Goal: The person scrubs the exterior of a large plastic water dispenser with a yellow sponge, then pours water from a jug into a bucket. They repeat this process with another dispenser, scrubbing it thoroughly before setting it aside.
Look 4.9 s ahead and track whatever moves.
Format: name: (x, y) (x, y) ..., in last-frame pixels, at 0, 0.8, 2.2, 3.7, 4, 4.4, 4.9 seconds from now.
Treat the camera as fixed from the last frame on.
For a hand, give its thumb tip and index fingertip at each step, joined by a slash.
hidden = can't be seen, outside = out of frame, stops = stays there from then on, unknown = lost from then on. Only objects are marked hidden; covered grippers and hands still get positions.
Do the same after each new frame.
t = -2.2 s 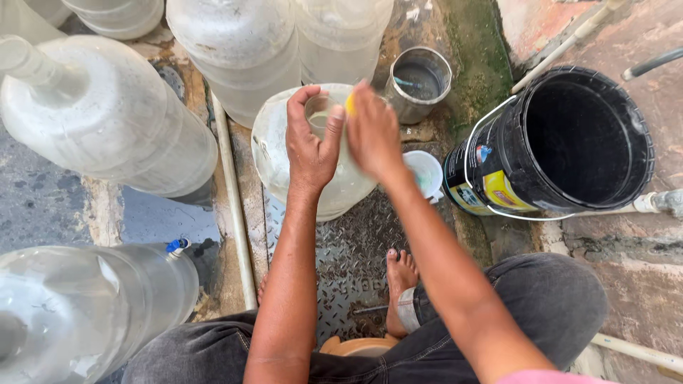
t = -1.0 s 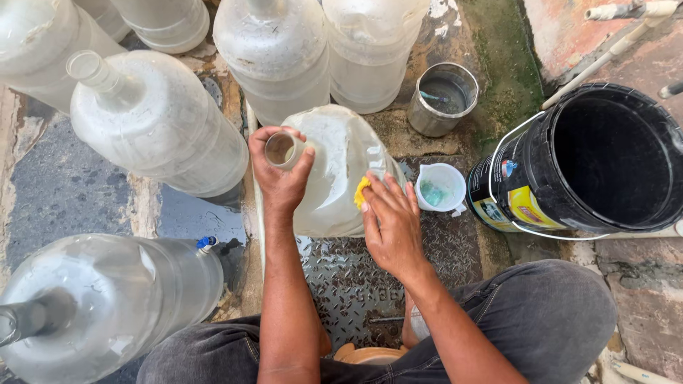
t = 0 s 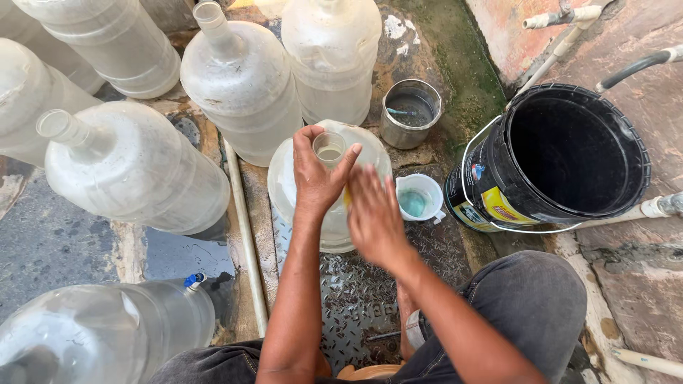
large translucent plastic water jug: (329, 183) (288, 188) (300, 185) (293, 185) (293, 185) (301, 183) (299, 173)
yellow sponge: (348, 196) (348, 171) (303, 137) (329, 164) (322, 167) (320, 195) (333, 142)
left hand: (361, 148)/(327, 131) (240, 195)/(207, 180) (307, 169)/(280, 154) outside/(492, 383) unknown
right hand: (349, 203)/(353, 168) (356, 177)/(350, 159) (320, 154)/(312, 130) (337, 179)/(332, 162) (343, 184)/(328, 170) (338, 192)/(326, 189) (340, 166)/(330, 162)

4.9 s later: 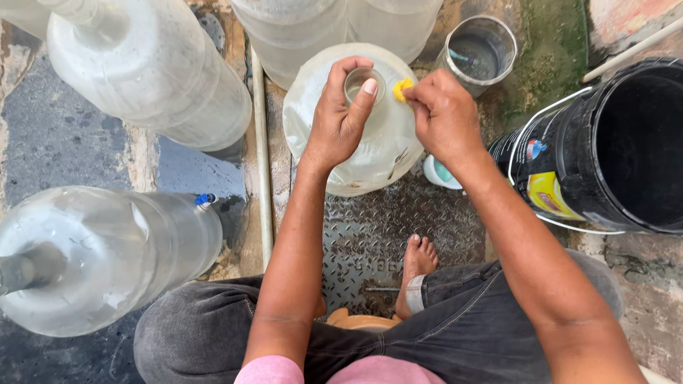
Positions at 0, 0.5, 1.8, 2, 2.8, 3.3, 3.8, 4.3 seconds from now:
large translucent plastic water jug: (354, 119) (361, 132) (367, 124) (374, 139) (361, 139) (371, 133) (379, 132) (381, 136)
yellow sponge: (402, 90) (403, 113) (391, 124) (419, 102) (385, 85) (409, 100) (420, 138) (414, 124)
left hand: (371, 90)/(364, 69) (397, 117)/(370, 76) (397, 102)/(361, 70) (398, 115)/(374, 77) (390, 113)/(370, 73) (394, 120)/(375, 86) stops
right hand: (403, 120)/(393, 113) (414, 121)/(406, 115) (400, 149)/(396, 141) (423, 122)/(415, 108) (395, 97)/(392, 87) (412, 103)/(413, 92) (420, 126)/(418, 120) (415, 114)/(410, 112)

